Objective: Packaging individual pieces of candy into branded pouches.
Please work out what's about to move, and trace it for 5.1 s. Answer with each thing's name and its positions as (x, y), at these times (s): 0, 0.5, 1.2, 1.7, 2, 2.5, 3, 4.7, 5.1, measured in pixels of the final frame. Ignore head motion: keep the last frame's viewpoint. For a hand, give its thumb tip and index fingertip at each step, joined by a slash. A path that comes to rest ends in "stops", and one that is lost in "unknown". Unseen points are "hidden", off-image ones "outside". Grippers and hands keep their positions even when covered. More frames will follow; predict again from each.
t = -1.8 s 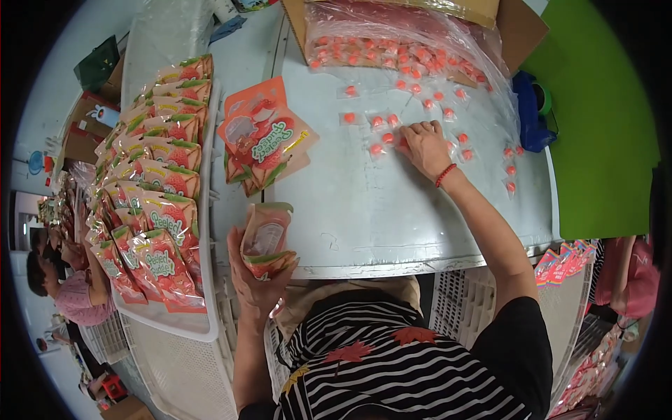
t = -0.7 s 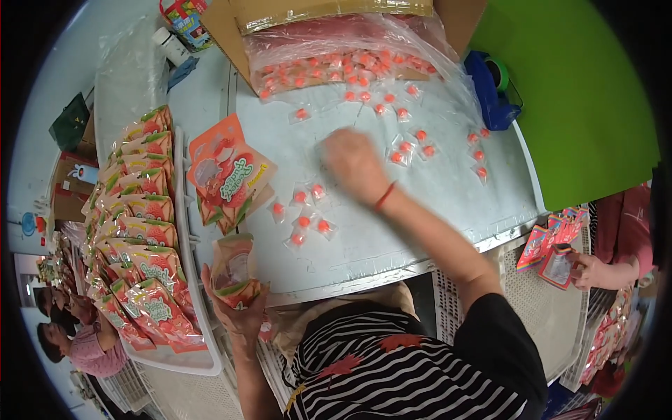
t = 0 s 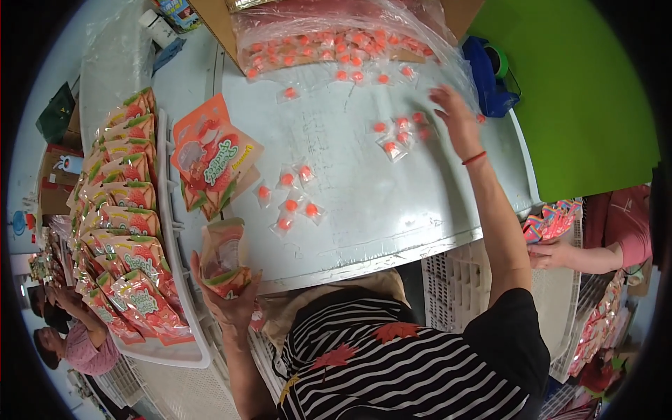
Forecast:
orange Peeled Fudge pouch: (226, 267) (218, 261) (212, 262) (223, 258) (221, 261) (230, 256) (221, 262) (259, 205) (227, 207)
bunch of wrapped pink candies: (401, 134) (395, 137) (324, 180) (324, 180) (324, 180) (324, 180) (324, 180) hidden hidden
bunch of wrapped pink candies: (471, 138) (471, 138) (471, 138) (427, 130) (393, 139) (399, 131) (400, 132) hidden hidden
left hand: (253, 279)/(193, 254) (246, 272)/(189, 248) (234, 273)/(193, 252) (250, 269)/(194, 244) (248, 273)/(193, 250) (258, 269)/(200, 241) (250, 277)/(195, 248) (305, 207)/(250, 172) (266, 210)/(190, 192)
right hand: (444, 99)/(431, 91) (419, 120)/(423, 106) (384, 139)/(389, 118) (418, 121)/(425, 105) (380, 83)/(393, 69) (420, 106)/(415, 96) (423, 112)/(414, 106) (276, 158)/(281, 158) (298, 190)/(302, 155)

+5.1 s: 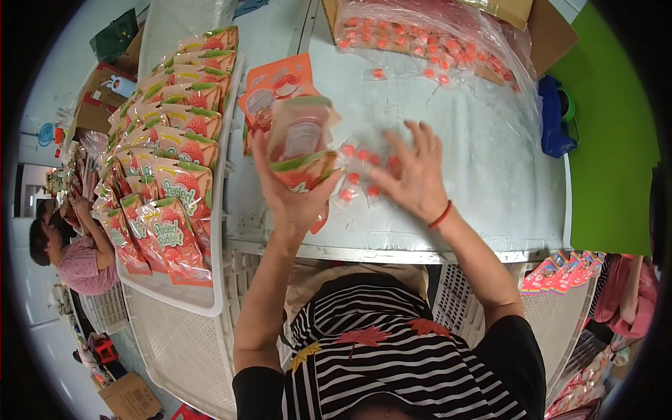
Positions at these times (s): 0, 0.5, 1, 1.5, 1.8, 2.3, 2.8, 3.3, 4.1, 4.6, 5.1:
orange Peeled Fudge pouch: (302, 157) (309, 181) (326, 169) (326, 177) (328, 177) (329, 163) (236, 190) (244, 203) (298, 168) (320, 196) (313, 213)
left hand: (340, 173)/(269, 130) (342, 196)/(297, 150) (362, 185)/(325, 136) (365, 190)/(327, 144) (369, 194)/(341, 143) (372, 173)/(301, 122) (275, 193)/(222, 178) (287, 214)/(220, 194) (349, 175)/(283, 143) (304, 184)/(271, 142) (260, 185)/(291, 179)
right hand: (376, 163)/(388, 132) (390, 162)/(393, 154) (388, 108)/(376, 116) (385, 137)/(383, 136) (372, 149)/(373, 146) (316, 88)/(325, 91) (376, 129)/(376, 113) (327, 212)/(325, 179) (314, 129)/(321, 122) (329, 192)/(337, 174) (362, 202)/(369, 180)

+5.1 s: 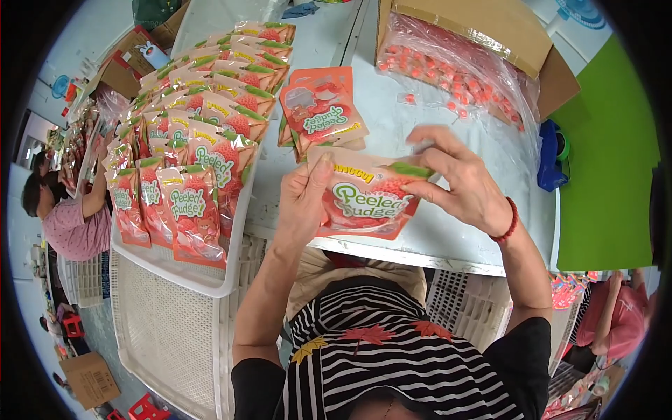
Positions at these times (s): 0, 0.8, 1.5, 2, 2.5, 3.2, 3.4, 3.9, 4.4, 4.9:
orange Peeled Fudge pouch: (365, 195) (358, 222) (187, 249) (198, 220) (194, 213) stops
orange Peeled Fudge pouch: (321, 110) (321, 110) (321, 110) (321, 110) (321, 110) (358, 128) (363, 149) (369, 163) (377, 167) (385, 197)
left hand: (325, 161)/(349, 163) (343, 186)/(344, 185) (149, 223)/(151, 215) (179, 223)/(154, 223) (254, 194)/(238, 177) (358, 175)/(350, 174) (380, 195)/(367, 194) (369, 184)/(371, 167) (412, 195)/(408, 172) (412, 249)/(436, 187)
right hand: (410, 191)/(419, 173) (369, 205)/(388, 196) (213, 244)/(221, 227) (161, 194)/(152, 180) (329, 267)/(323, 261) (378, 200)/(377, 197) (395, 186)/(391, 196) (403, 193)/(408, 193) (421, 178)/(408, 169) (424, 194)/(399, 185)

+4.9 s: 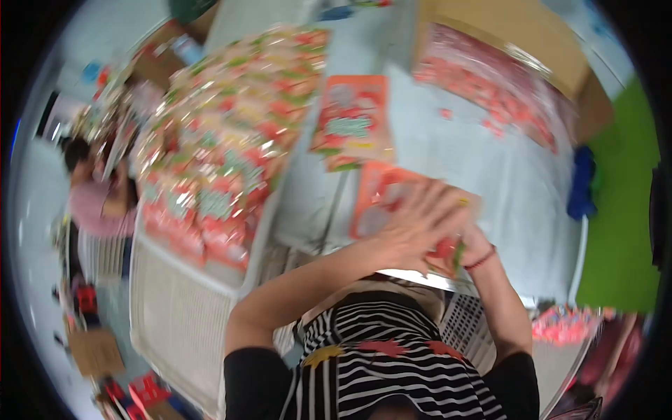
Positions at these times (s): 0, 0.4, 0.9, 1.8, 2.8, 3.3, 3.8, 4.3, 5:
orange Peeled Fudge pouch: (412, 215) (422, 214) (365, 207) (356, 211) (362, 188) (410, 187) (412, 170) (412, 155) (420, 135)
bunch of wrapped pink candies: hidden hidden (493, 105) (488, 168) stops
left hand: (433, 270)/(464, 209) (438, 265)/(465, 192) (395, 229)/(397, 180) (382, 247)/(371, 176) (428, 212)/(387, 154) (429, 181)/(402, 165) (405, 171)/(404, 167) (400, 167)/(402, 154) (400, 154)/(402, 133)
right hand: (451, 215)/(428, 203) (434, 249)/(420, 223) (475, 99)/(478, 90) (493, 180)/(491, 173) (405, 181)/(400, 192) (411, 197)/(415, 193) (416, 194)/(414, 202) (424, 181)/(422, 187) (438, 182)/(431, 161)

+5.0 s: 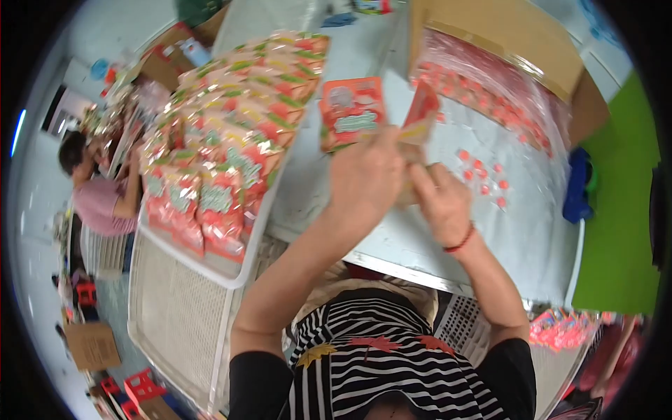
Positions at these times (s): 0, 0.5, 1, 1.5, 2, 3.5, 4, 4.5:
orange Peeled Fudge pouch: (415, 136) (428, 136) (416, 187) (391, 241) (350, 212) (323, 201) (325, 199) (332, 195)
bunch of wrapped pink candies: (481, 176) (481, 176) (481, 176) (481, 176) (489, 177) (418, 205) (401, 207) (401, 207)
bunch of wrapped pink candies: hidden hidden hidden hidden hidden hidden (478, 105) (443, 120)
left hand: (395, 153)/(397, 134) (459, 196)/(456, 176) (443, 258)/(466, 190) (405, 279)/(421, 218) (365, 228)/(352, 181) (338, 214)/(311, 172) (341, 209)/(311, 168) (353, 208)/(321, 166)
right hand: (432, 182)/(425, 162) (477, 162)/(459, 151) (469, 204)/(447, 168) (422, 236)/(406, 228) (458, 174)/(469, 155) (399, 205)/(405, 185) (461, 111)/(471, 97) (424, 128)/(431, 116)

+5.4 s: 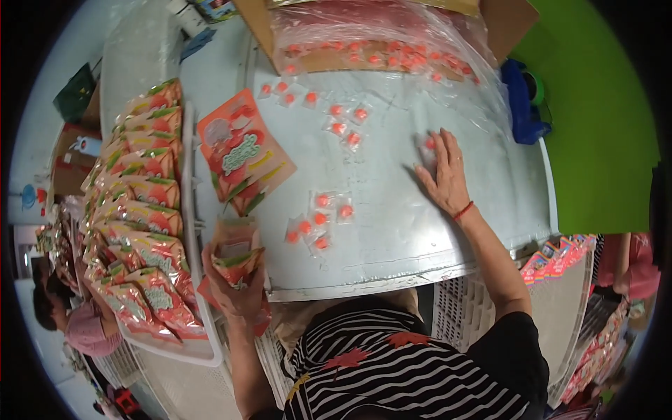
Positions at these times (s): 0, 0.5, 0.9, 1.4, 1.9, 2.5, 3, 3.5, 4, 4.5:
orange Peeled Fudge pouch: (236, 265) (239, 267) (242, 268) (245, 264) (241, 258) (241, 255) (237, 257) (248, 253) (236, 273) (251, 269)
bunch of wrapped pink candies: (346, 124) (354, 134) (399, 156) (351, 203) stops
bunch of wrapped pink candies: (288, 93) (288, 93) (288, 93) (288, 93) (291, 106) (322, 124) (345, 128) (331, 155) (346, 159) (339, 167)
left hand: (257, 265)/(207, 247) (265, 264)/(210, 247) (269, 265)/(212, 249) (271, 263)/(215, 246) (270, 258)/(215, 239) (269, 259)/(213, 238) (266, 258)/(208, 240) (273, 257)/(216, 238) (259, 275)/(204, 260) (275, 273)/(223, 250)
right hand: (422, 164)/(433, 136) (335, 114)/(328, 103) (381, 172)/(371, 151) (310, 108)/(309, 89) (288, 92)/(286, 86) (305, 127)/(300, 122) (364, 82)/(362, 76) (322, 166)/(311, 146) (402, 135)/(399, 114) (332, 179)/(325, 145)

